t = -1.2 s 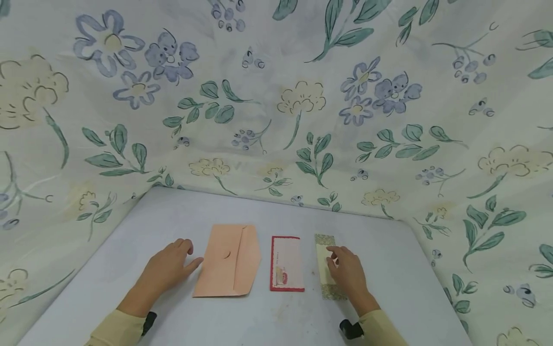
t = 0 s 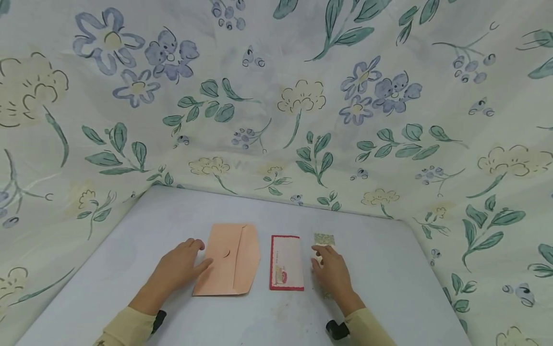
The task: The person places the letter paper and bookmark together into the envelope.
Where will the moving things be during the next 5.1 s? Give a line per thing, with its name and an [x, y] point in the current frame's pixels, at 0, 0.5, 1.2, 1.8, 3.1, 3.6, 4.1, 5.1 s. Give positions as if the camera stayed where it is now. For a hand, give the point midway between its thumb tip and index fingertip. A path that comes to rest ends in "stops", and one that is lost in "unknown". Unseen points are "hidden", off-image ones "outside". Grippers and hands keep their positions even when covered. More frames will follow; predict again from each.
left hand: [195, 256] [198, 256] [201, 254] [204, 253] [212, 254] [215, 254] [215, 254] [220, 258]
right hand: [298, 253] [292, 253] [284, 255] [279, 254] [267, 254] [263, 253] [260, 254] [258, 252]

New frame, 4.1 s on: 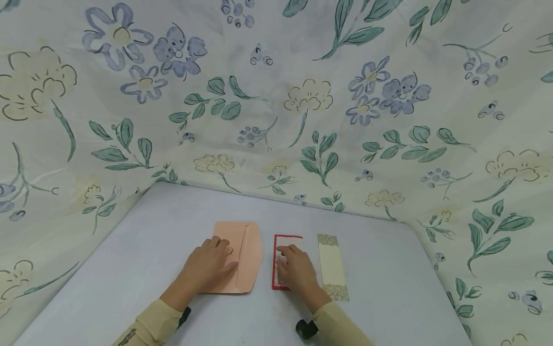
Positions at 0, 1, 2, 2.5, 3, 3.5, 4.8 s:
right hand: [263, 253] [262, 252] [259, 252] [258, 252] [256, 252] [254, 252] [250, 254]

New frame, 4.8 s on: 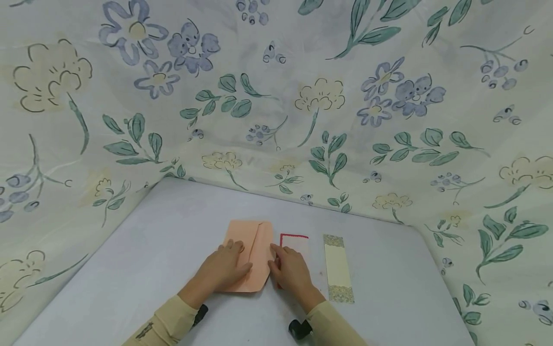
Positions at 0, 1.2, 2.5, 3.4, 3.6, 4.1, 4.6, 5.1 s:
left hand: [233, 253] [243, 259] [243, 255] unknown

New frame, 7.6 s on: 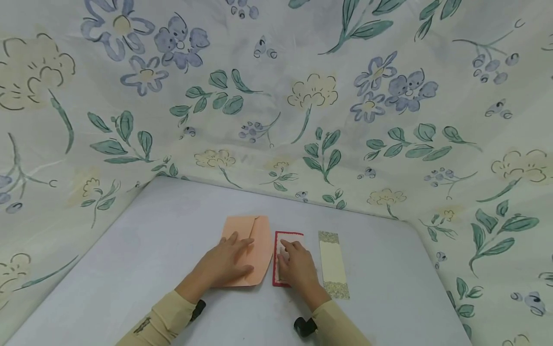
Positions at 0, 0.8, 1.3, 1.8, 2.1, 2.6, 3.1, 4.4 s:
right hand: [266, 246] [271, 246] [274, 247] [277, 247] [279, 247] stops

